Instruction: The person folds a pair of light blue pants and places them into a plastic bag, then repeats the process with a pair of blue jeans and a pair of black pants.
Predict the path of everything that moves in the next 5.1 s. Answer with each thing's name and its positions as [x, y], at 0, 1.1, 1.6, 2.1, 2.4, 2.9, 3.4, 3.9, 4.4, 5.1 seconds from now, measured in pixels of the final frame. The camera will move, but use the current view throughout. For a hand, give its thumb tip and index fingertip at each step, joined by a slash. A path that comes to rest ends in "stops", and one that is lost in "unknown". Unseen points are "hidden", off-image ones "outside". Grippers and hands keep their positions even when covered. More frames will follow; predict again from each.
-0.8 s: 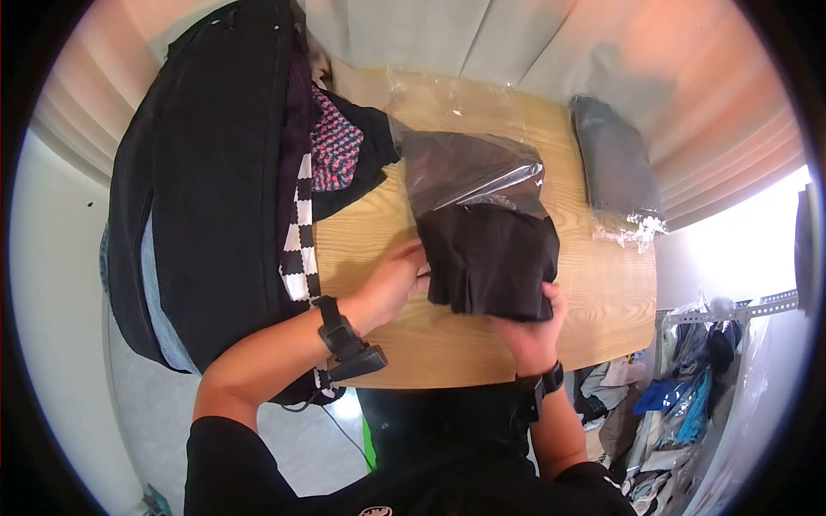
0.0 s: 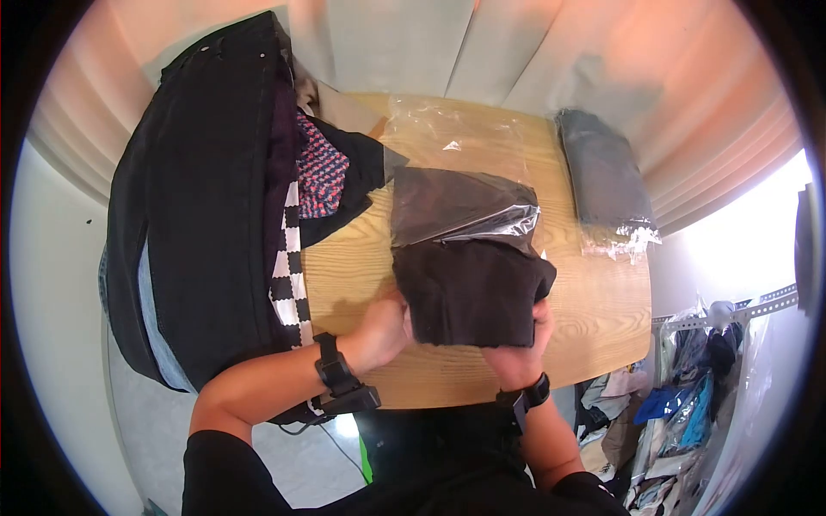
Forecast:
folded black pants: [470, 255] [471, 247] [460, 209] [470, 234] [459, 211] [460, 201] [445, 193] [442, 195] [434, 195] [447, 201]
clear plastic bag: [462, 188] [455, 188] [438, 174] [459, 194] [450, 186] [457, 194] [445, 197] [443, 206] [435, 210] [447, 211]
left hand: [412, 283]/[433, 280] [432, 313]/[446, 301] [443, 306]/[454, 305] [449, 322]/[454, 305] [450, 326]/[452, 309] [431, 347]/[435, 298] [405, 248]/[385, 235] [405, 260]/[370, 223] [412, 271]/[373, 222] [415, 264]/[404, 255]
right hand: [532, 304]/[506, 275] [525, 287]/[507, 272] [513, 232]/[487, 211] [502, 309]/[493, 292] [497, 272]/[492, 255] [510, 270]/[517, 247] [504, 299]/[529, 269] [544, 259]/[551, 263] [460, 256]/[474, 214] [533, 240]/[536, 240]

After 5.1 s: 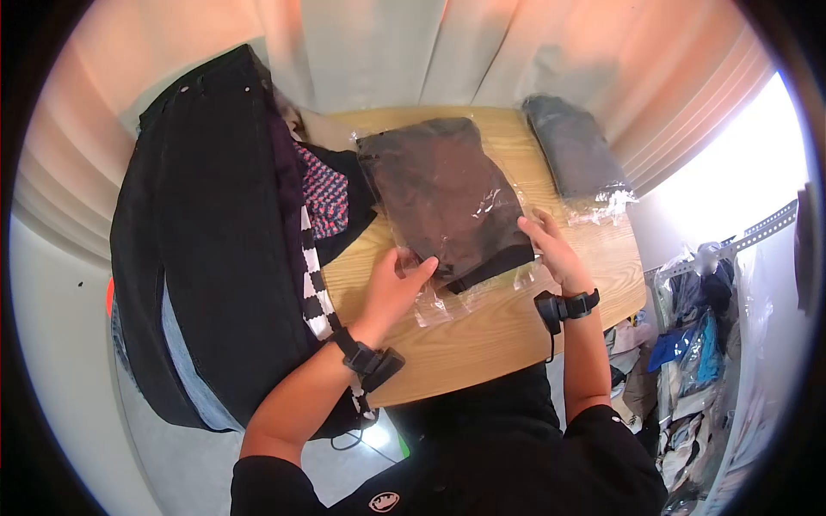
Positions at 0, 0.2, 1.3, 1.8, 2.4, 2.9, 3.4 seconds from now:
folded black pants: [447, 200] [444, 206] [609, 117] [595, 149] [594, 149] [602, 149] [593, 151]
clear plastic bag: [448, 209] [444, 213] [612, 122] [595, 154] [595, 154] [604, 154] [594, 155]
left hand: [431, 260]/[417, 255] [431, 268]/[420, 259] [459, 316]/[457, 296] [458, 303]/[458, 295] stops
right hand: [527, 221]/[528, 220] [542, 232]/[520, 232] [653, 160]/[649, 157] [621, 185]/[616, 183] [612, 176]/[604, 178] [629, 172]/[628, 171] [617, 189]/[609, 189]

